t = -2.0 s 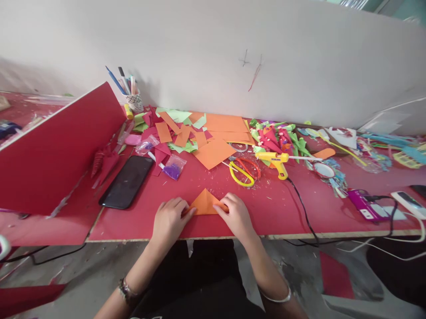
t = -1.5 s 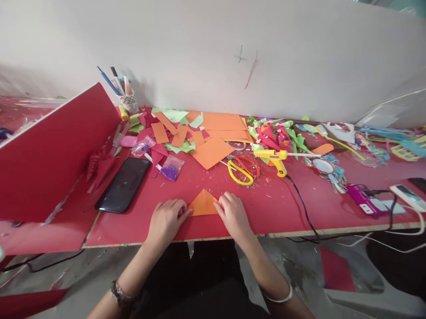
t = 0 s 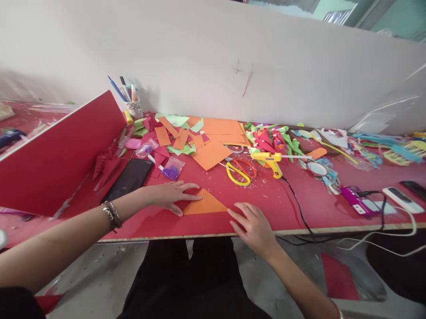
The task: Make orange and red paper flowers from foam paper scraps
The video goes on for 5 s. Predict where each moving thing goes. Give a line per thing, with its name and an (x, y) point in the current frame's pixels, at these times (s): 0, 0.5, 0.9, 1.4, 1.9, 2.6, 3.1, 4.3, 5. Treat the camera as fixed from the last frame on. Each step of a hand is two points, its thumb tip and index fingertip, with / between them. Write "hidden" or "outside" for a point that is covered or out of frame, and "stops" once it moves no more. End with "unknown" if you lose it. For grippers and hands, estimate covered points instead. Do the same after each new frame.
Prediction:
folded orange paper square: (205, 203) (203, 204) (207, 196) (210, 192) (208, 168) (204, 177) (207, 179) (206, 171) (207, 165)
left hand: (181, 213)/(201, 199) (183, 216)/(204, 191) (198, 210)/(204, 182) (198, 199)/(201, 190) (206, 169)/(206, 178) (201, 174)/(198, 181) (206, 174)/(205, 182) (204, 167)/(208, 173) (204, 168)/(203, 167)
right hand: (234, 221)/(228, 211) (211, 214)/(210, 190) (212, 207)/(213, 186) (214, 198)/(210, 194) (205, 178)/(204, 185) (209, 183)/(213, 187) (221, 175)/(209, 171) (214, 174)/(211, 174) (215, 172)/(216, 155)

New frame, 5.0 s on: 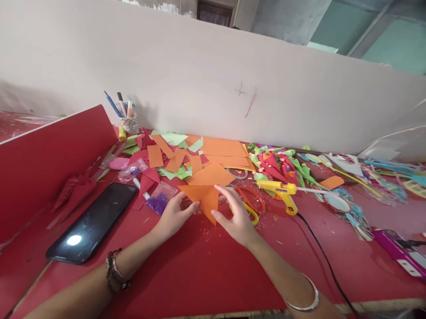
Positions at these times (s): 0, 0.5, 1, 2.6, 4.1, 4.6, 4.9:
folded orange paper square: (205, 198) (205, 202) (203, 206) (223, 214) (203, 241) (213, 261) (215, 263)
left hand: (200, 202)/(200, 199) (204, 216)/(203, 198) (209, 232)/(214, 198) (75, 230)/(78, 209) (172, 254)/(193, 236) (200, 261)/(198, 264) (196, 275)/(203, 267)
right hand: (215, 209)/(217, 186) (215, 209)/(214, 186) (217, 206)/(215, 203) (239, 224)/(235, 222) (229, 234)/(217, 239) (238, 259)/(226, 260) (240, 272)/(223, 266)

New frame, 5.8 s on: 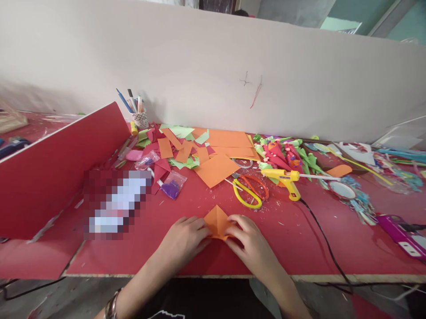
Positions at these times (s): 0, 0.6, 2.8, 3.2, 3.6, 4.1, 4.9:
folded orange paper square: (217, 223) (214, 218) (216, 187) (217, 202) (223, 202) (217, 185) (221, 193)
left hand: (208, 239)/(211, 237) (207, 225)/(205, 211) unknown
right hand: (230, 238)/(225, 237) (217, 227)/(225, 218) (236, 189)/(230, 190) (232, 188)/(228, 192) (234, 187)/(229, 192) (229, 196)/(228, 187) (224, 193)/(226, 185)

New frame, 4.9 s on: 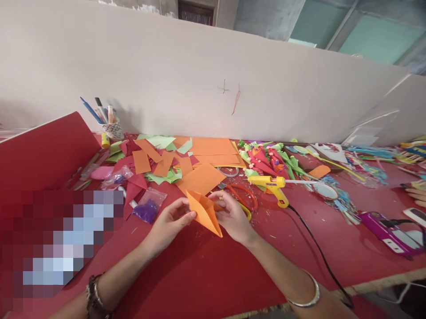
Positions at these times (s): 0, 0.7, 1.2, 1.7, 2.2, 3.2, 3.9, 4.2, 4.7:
folded orange paper square: (204, 212) (202, 206) (200, 202) (204, 210) (203, 208) (200, 207) (199, 210) stops
left hand: (197, 213)/(197, 208) (198, 215)/(199, 218) (195, 212)/(194, 217) (195, 213)/(192, 217) (199, 214)/(197, 215) (204, 219)/(205, 212) (199, 221)/(204, 222) (194, 209)/(205, 220) (200, 216)/(198, 225)
right hand: (208, 212)/(210, 201) (206, 211)/(203, 211) (207, 211)/(203, 211) (204, 220)/(200, 216) (207, 217)/(203, 212) (204, 215)/(202, 203) (207, 213)/(203, 212) (206, 215)/(204, 214) (202, 219)/(206, 210)

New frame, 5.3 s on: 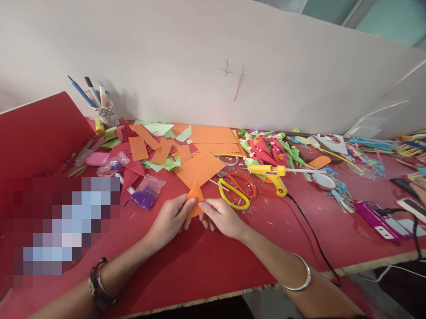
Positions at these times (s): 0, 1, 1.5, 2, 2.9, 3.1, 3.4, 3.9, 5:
folded orange paper square: (195, 198) (193, 204) (191, 214) (196, 211) (198, 203) (195, 209) (194, 208) (198, 214) (200, 209)
left hand: (196, 200)/(194, 215) (199, 205)/(200, 220) (193, 200)/(197, 222) (192, 203)/(195, 215) (194, 200)/(203, 204) unknown
right hand: (200, 202)/(202, 220) (201, 205)/(208, 219) (198, 226)/(195, 207) (204, 206)/(206, 210) (205, 201)/(200, 195) (205, 202)/(201, 205) (201, 208)/(202, 212) (201, 207)/(210, 211) (207, 199)/(210, 205)

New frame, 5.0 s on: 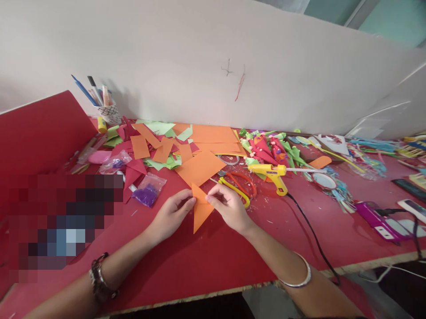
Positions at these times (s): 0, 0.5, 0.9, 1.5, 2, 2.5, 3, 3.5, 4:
folded orange paper square: (201, 206) (201, 209) (199, 205) (196, 195) (195, 194) (195, 193) (193, 197) (195, 194) (202, 200)
left hand: (197, 199)/(199, 205) (196, 199)/(196, 210) (200, 200)/(196, 218) (188, 193)/(197, 209) (197, 201)/(193, 217) (197, 200)/(197, 213) (198, 201)/(189, 222) (185, 188)/(200, 196) (200, 208)/(204, 191)
right hand: (207, 197)/(210, 202) (206, 199)/(209, 201) (208, 198)/(206, 199) (207, 199)/(209, 203) (204, 203)/(201, 193) (203, 203)/(195, 197) (203, 203)/(198, 212) (210, 198)/(198, 190) (207, 200)/(200, 186)

